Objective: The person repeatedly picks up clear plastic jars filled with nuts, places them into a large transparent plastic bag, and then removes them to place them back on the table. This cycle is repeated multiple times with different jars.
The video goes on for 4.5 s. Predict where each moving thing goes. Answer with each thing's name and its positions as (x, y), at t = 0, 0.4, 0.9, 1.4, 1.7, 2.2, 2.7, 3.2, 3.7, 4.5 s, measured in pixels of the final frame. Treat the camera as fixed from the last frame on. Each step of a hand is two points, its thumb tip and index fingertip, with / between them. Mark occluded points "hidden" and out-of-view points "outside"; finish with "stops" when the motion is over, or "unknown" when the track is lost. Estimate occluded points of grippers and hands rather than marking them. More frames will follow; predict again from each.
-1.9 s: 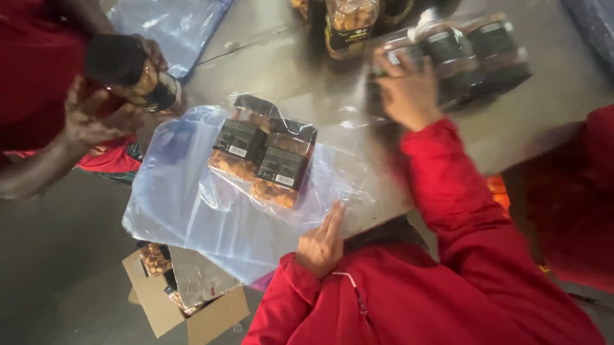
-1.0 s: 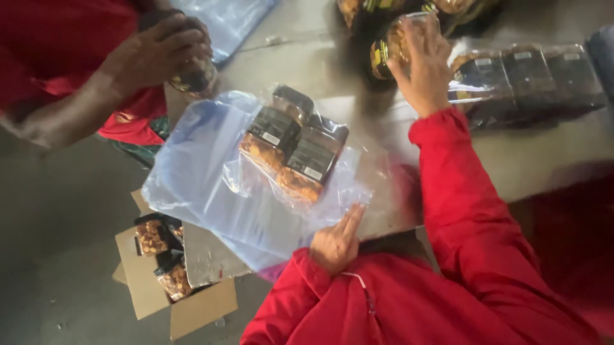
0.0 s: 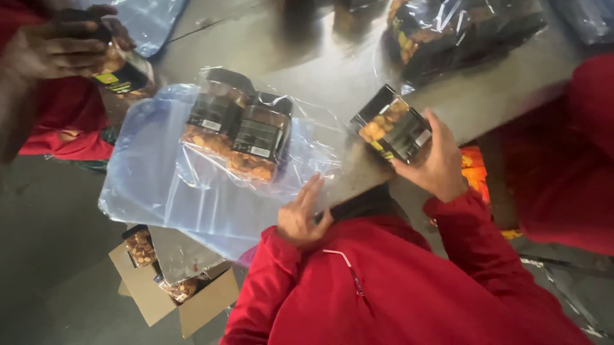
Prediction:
clear bag with nut jars: (251, 136) (258, 135) (258, 135) (258, 135) (258, 135) (258, 135) (263, 133) (262, 135) (264, 134) (274, 140)
black-lidded jar of nuts: (391, 127) (357, 158) (368, 163) (363, 157) (358, 157) (356, 153) (413, 156) (409, 191) (387, 204) (320, 162)
left hand: (323, 212)/(319, 180) (359, 172)/(318, 127) (383, 192)/(341, 129) (380, 187)/(340, 128) (376, 187)/(340, 126) (368, 178)/(342, 119) (342, 208)/(340, 180) (331, 217)/(342, 196) (324, 213)/(333, 180) (340, 220)/(355, 192)
right hand: (395, 158)/(428, 111) (360, 191)/(398, 150) (359, 190)/(346, 148) (355, 188)/(347, 143) (354, 198)/(347, 144) (356, 197)/(345, 148) (422, 181)/(409, 159) (418, 212)/(392, 190) (415, 214)/(384, 189) (351, 191)/(342, 156)

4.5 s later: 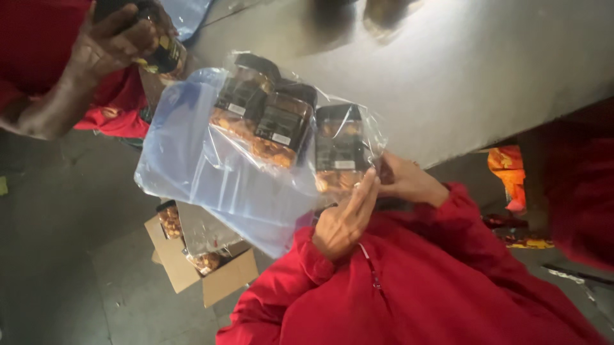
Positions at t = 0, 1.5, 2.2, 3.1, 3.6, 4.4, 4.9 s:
clear bag with nut jars: (293, 125) (483, 68) (496, 47) stops
black-lidded jar of nuts: (340, 149) (523, 89) (525, 69) stops
black-lidded jar of nuts: hidden hidden outside outside outside (337, 122) (376, 141)
black-lidded jar of nuts: hidden hidden hidden hidden outside (348, 47) (351, 46)
left hand: (356, 207)/(373, 180) (319, 207)/(313, 194) (305, 215)/(298, 206) unknown
right hand: (370, 179)/(363, 143) outside/(595, 99) (573, 106)/(612, 102) outside outside (319, 109)/(320, 57) (363, 156)/(374, 111)

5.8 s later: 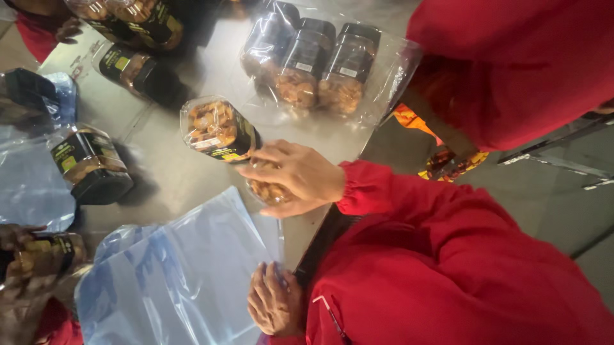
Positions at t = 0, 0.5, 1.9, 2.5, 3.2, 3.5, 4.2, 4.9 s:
black-lidded jar of nuts: (272, 184) (319, 173) (284, 172) (296, 207) (294, 206) (297, 198) (297, 180) (280, 202)
left hand: (281, 270)/(270, 263) (278, 269)/(267, 261) (279, 259)/(264, 251) (261, 232)/(242, 214) (279, 242)/(235, 218) (272, 221)/(237, 205) (223, 251)/(234, 211) (296, 243)/(226, 204)
right hand: (266, 212)/(244, 171) (333, 189)/(322, 142) (303, 194)/(295, 150) (315, 203)/(296, 168) (314, 183)/(297, 173) (317, 176)/(301, 169) (325, 161)/(306, 163) (290, 238)/(257, 200)

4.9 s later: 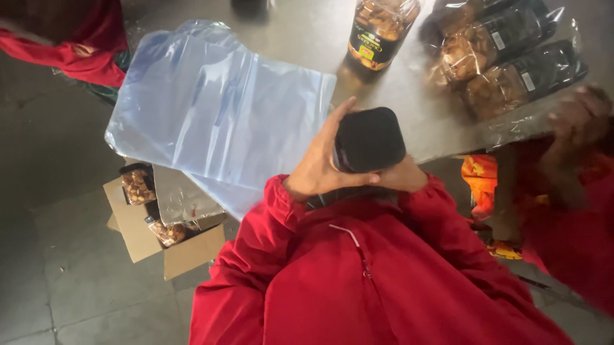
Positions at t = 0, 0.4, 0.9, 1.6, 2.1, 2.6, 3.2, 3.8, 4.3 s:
black-lidded jar of nuts: (370, 142) (369, 143) (368, 141) (376, 132) (375, 130) (375, 133) (375, 129) (379, 138) (379, 129)
left hand: (372, 181)/(351, 99) (367, 180)/(364, 109) (370, 176)/(360, 105) (374, 169)/(362, 85) (383, 163)/(363, 99) (355, 161)/(385, 98) (374, 165)/(378, 91) (369, 170)/(390, 104) (339, 156)/(322, 118)
right hand: (355, 174)/(361, 122) (342, 173)/(344, 127) (345, 173)/(348, 125) (355, 171)/(359, 125) (349, 157)/(363, 115) (344, 170)/(358, 120) (350, 169)/(358, 119) stops

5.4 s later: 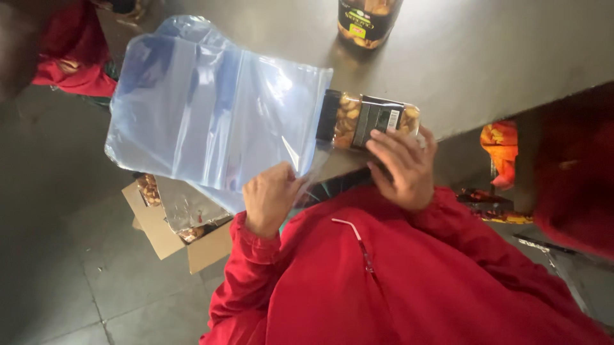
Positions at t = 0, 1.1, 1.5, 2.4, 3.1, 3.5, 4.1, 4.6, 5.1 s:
black-lidded jar of nuts: (369, 123) (353, 140) (381, 149) (427, 171) (343, 181) (349, 122) (288, 129) (279, 99) (255, 62)
transparent plastic bag: (219, 115) (237, 124) (262, 117) (252, 134) (231, 128) (253, 137) (261, 137) (304, 120) (295, 98)
left hand: (305, 179)/(290, 184) (303, 172)/(292, 143) (310, 177)/(298, 136) (280, 178)/(248, 137) (252, 198)/(228, 162) outside (319, 194)/(322, 167) (368, 190)/(392, 160) (380, 205)/(413, 174)
right hand: (371, 162)/(373, 142) (357, 173)/(368, 124) (357, 179)/(363, 139) (377, 189)/(408, 148) (329, 196)/(320, 168) (335, 150)/(356, 100) (302, 144)/(321, 102) (281, 153)/(298, 79) (272, 104)/(300, 41)

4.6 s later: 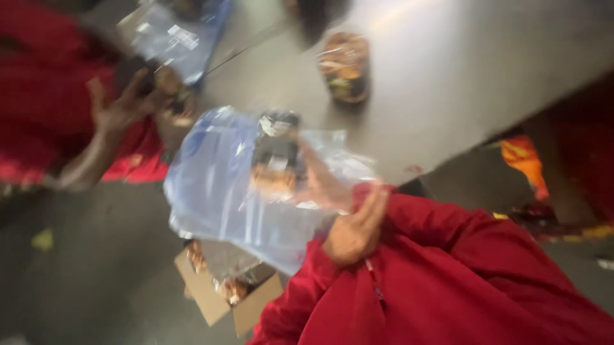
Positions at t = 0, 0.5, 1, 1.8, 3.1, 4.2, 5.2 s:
black-lidded jar of nuts: (275, 155) (260, 130) (240, 130) stops
black-lidded jar of nuts: (345, 67) (345, 67) (345, 67) (372, 78) (413, 144) (350, 172) (347, 171)
transparent plastic bag: (302, 168) (297, 150) (291, 149) (295, 146) (272, 142) stops
left hand: (370, 220)/(382, 190) (381, 232)/(398, 199) (360, 218)/(362, 184) (353, 213)/(357, 186) (370, 209)/(334, 163) (351, 198)/(336, 141) (353, 192)/(330, 141)
right hand: (290, 198)/(294, 137) (280, 159)/(295, 108) (327, 186)/(312, 164) (355, 89)/(368, 33) (409, 183)/(456, 141) (347, 221)/(337, 169) (350, 216)/(341, 169)

